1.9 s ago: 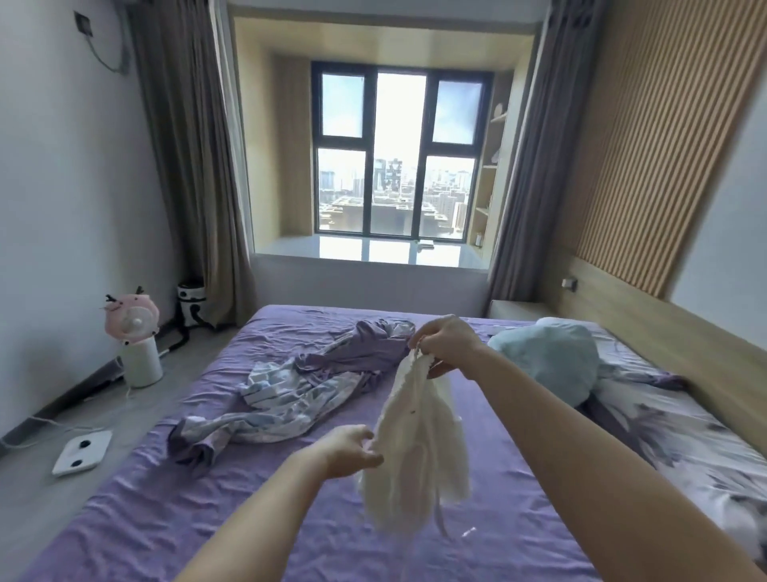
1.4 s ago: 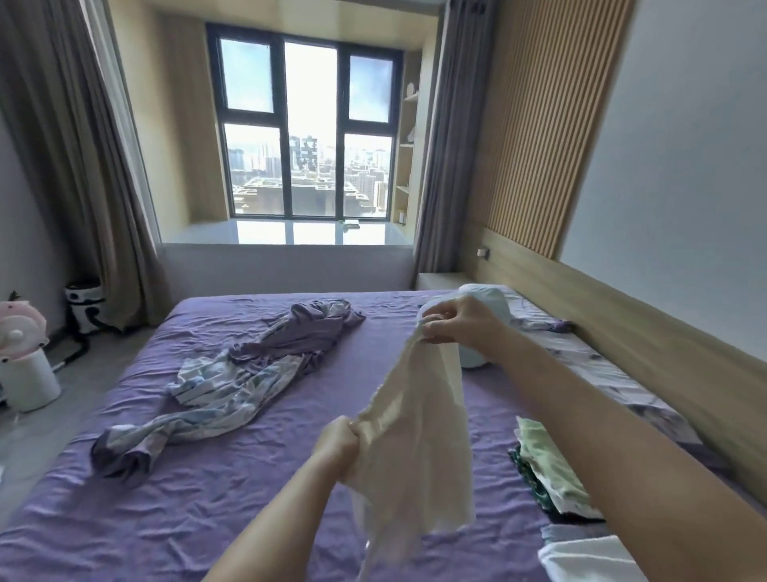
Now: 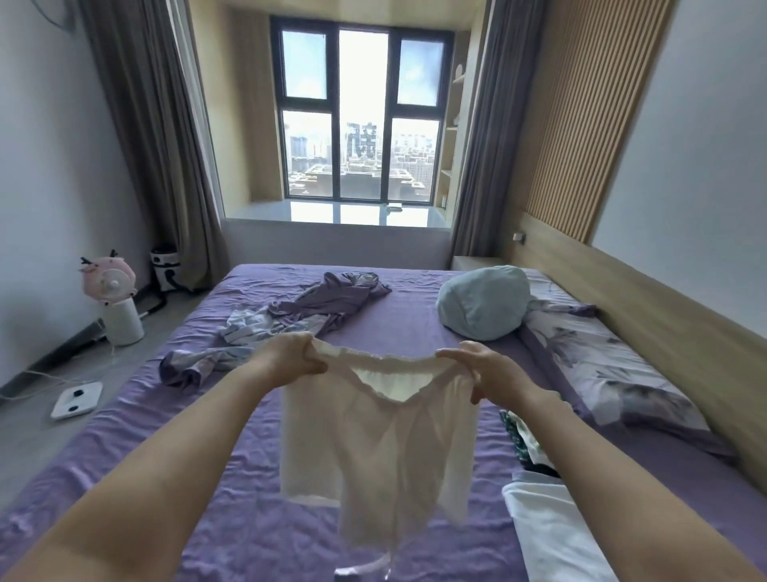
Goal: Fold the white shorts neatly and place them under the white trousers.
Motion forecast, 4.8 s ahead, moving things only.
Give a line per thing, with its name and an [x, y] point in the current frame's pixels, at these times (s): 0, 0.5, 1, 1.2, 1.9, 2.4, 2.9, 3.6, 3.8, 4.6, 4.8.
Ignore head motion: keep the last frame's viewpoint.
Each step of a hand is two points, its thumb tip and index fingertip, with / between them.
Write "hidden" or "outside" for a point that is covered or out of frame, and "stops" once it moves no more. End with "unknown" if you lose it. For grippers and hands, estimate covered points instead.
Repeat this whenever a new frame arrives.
white shorts: [378, 444] [381, 466] [391, 451] [388, 451] [391, 465] [368, 474] [354, 474] [363, 478] [364, 470] [361, 481] [361, 481]
left hand: [325, 367]/[307, 357] [333, 351]/[318, 358] [343, 356]/[335, 339] [339, 353]/[323, 342] [330, 376]/[317, 385] [315, 410]/[305, 415] [309, 406]/[305, 412] [323, 408]/[316, 405] [356, 420]/[356, 415] [374, 427]/[372, 411] [375, 441]/[369, 425]
right hand: [468, 394]/[436, 353] [482, 398]/[442, 397] [460, 391]/[466, 381] [479, 363]/[491, 367] [482, 376]/[477, 377] [430, 400]/[428, 402] [400, 409]/[395, 409] [401, 404]/[397, 402] [386, 409]/[386, 402] [375, 427]/[375, 409] [378, 446]/[379, 425]

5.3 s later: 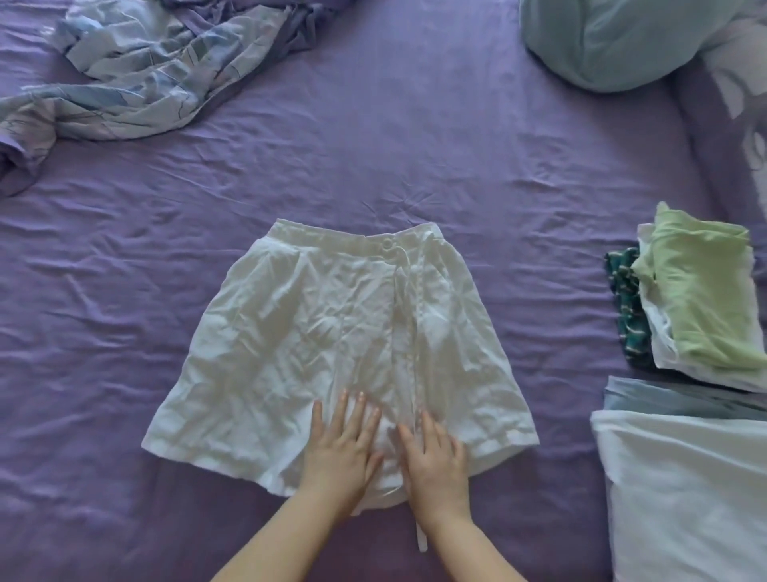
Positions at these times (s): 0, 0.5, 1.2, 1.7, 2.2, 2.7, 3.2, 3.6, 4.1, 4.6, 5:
white shorts: [348, 360] [346, 360] [346, 358] [350, 359] [348, 363] [334, 370] [342, 351] [359, 343] [354, 361] [354, 361] [382, 363]
left hand: [381, 445]/[376, 404] [387, 403]/[390, 413] [367, 500]/[378, 447] [390, 491]/[397, 478] [422, 468]/[409, 451] [438, 372]/[444, 367] [462, 290]/[471, 293] [476, 282]/[485, 275] [456, 294]/[447, 260] [394, 335]/[398, 300] [227, 363]/[225, 322]
right hand: [402, 488]/[402, 447] [397, 392]/[396, 362] [437, 515]/[425, 458] [508, 467]/[488, 449] [477, 477]/[482, 453] [499, 395]/[489, 374] [481, 412]/[495, 391] [530, 361]/[527, 347] [466, 439]/[454, 376] [408, 402]/[409, 375] [290, 366]/[280, 346]

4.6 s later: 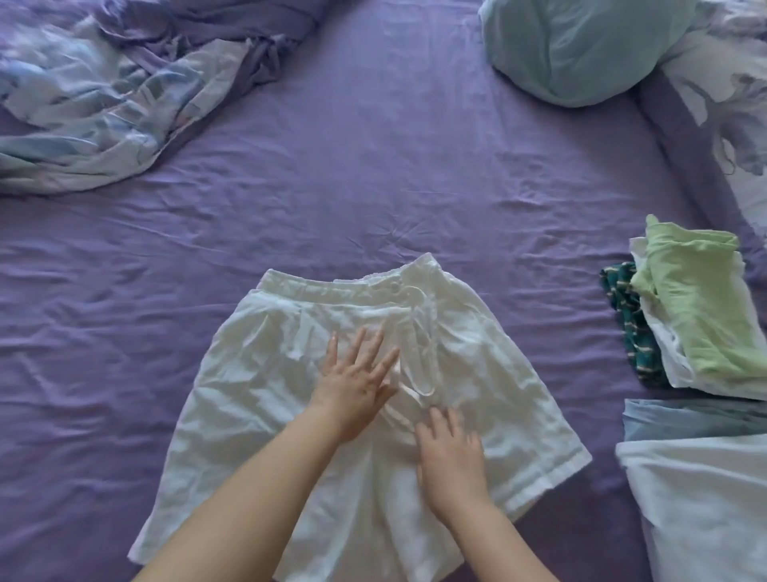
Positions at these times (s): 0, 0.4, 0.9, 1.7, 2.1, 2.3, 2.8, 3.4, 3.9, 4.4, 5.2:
white shorts: [354, 414] [384, 408] [372, 411] [369, 421] [364, 418] [368, 417] [388, 419] [414, 418] [439, 407] [443, 401] [443, 401]
left hand: [397, 381]/[397, 340] [213, 436]/[206, 389] [134, 471]/[140, 446] [230, 346]/[206, 307] [237, 318]/[229, 287] [249, 318]/[247, 315] [271, 303]/[303, 278] [399, 292]/[413, 291] [464, 285]/[479, 279] [463, 361]/[449, 327] [434, 375]/[427, 340]
right hand: [420, 455]/[417, 422] [286, 431]/[272, 407] [255, 435]/[242, 402] outside/[169, 533] [126, 505]/[130, 500] [172, 477]/[152, 463] [336, 462]/[324, 467] [471, 455]/[460, 437] [551, 445]/[539, 418] [478, 409]/[472, 375] [446, 350]/[439, 318]

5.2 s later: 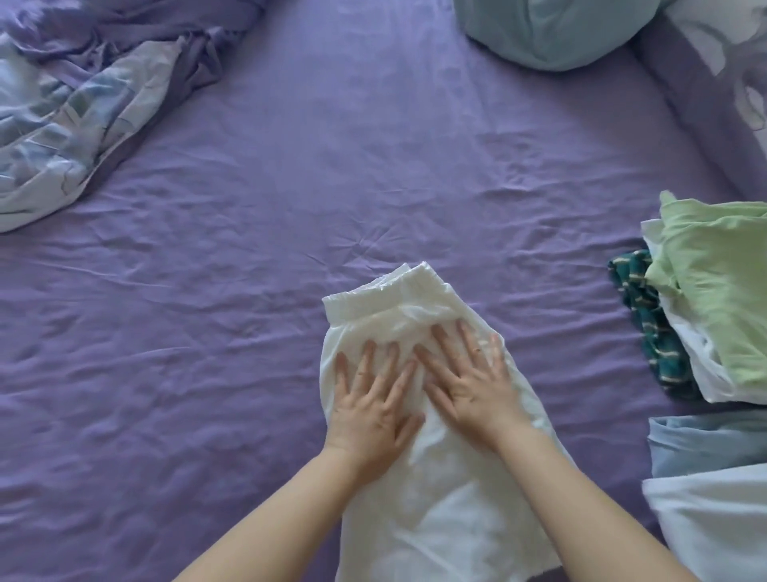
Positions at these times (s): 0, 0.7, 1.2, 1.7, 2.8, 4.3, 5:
white shorts: [431, 432] [431, 432] [432, 416] [450, 491] [436, 488] [458, 458] [693, 517]
left hand: [416, 412]/[408, 367] [380, 339]/[369, 305] [370, 313]/[358, 268] [391, 427]/[395, 407] [494, 536]/[457, 474] [434, 566]/[379, 500] outside
right hand: [429, 381]/[420, 341] [417, 321]/[402, 283] [392, 307]/[367, 263] [486, 393]/[459, 366] [506, 515]/[481, 462] [619, 529]/[611, 457] outside

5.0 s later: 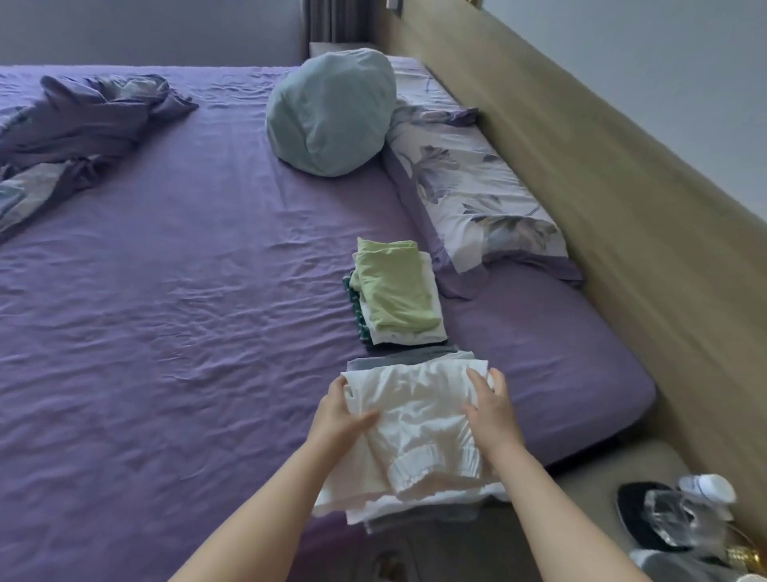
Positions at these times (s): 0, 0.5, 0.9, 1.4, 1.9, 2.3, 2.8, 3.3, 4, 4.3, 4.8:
white shorts: [410, 432] [406, 447] [409, 459] stops
folded clothes stack with light green top: [395, 292] [395, 292] [395, 292] [395, 292] [393, 298] [393, 298] [394, 291] [418, 300] [435, 409] [421, 420] [412, 418]
left hand: [378, 410]/[350, 375] [451, 422]/[436, 378] [444, 436]/[424, 396] [395, 308]/[374, 292] [375, 286]/[350, 294] [384, 276]/[376, 301] [383, 265]/[379, 278] [405, 271]/[402, 280] [428, 367]/[430, 372] [407, 383]/[410, 348] [420, 441]/[416, 399]
right hand: [473, 403]/[467, 368] [447, 423]/[444, 387] [438, 416]/[434, 386] [422, 319]/[431, 307] [407, 296]/[435, 280] [407, 293]/[435, 295] [411, 277]/[419, 277] [445, 291]/[457, 298] [423, 434]/[464, 439] [418, 456]/[436, 447] [440, 405]/[454, 369]

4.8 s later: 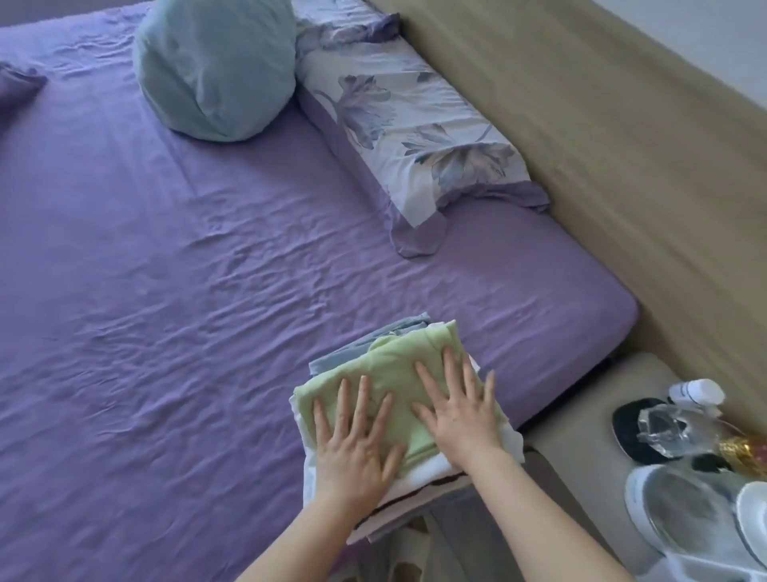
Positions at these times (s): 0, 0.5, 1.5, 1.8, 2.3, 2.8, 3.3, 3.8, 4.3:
white shorts: [401, 514] [401, 514] [438, 485] [436, 486] [458, 461] [542, 342] [554, 315] [544, 313] [544, 313]
folded clothes stack with light green top: [389, 408] [389, 408] [395, 404] [393, 402] [416, 369] [504, 263] [522, 250] [530, 236] [530, 236]
folded white and grey trousers stack: [366, 344] [366, 344] [366, 337] [366, 335] [462, 473] [558, 342] [580, 301] [567, 301] [567, 301]
left hand: [399, 448]/[386, 399] [394, 424]/[384, 387] [338, 403]/[322, 395] [331, 397]/[321, 399] [354, 359]/[344, 354] [444, 258]/[416, 268] [470, 248]/[435, 263] [479, 243]/[479, 217] [513, 284]/[496, 256]
right hand: [413, 401]/[421, 357] [418, 391]/[424, 346] [433, 363]/[438, 341] [431, 361]/[433, 344] [460, 324]/[462, 314] [539, 226]/[533, 221] [546, 223]/[536, 221] [527, 212]/[523, 180] [511, 267]/[503, 239]

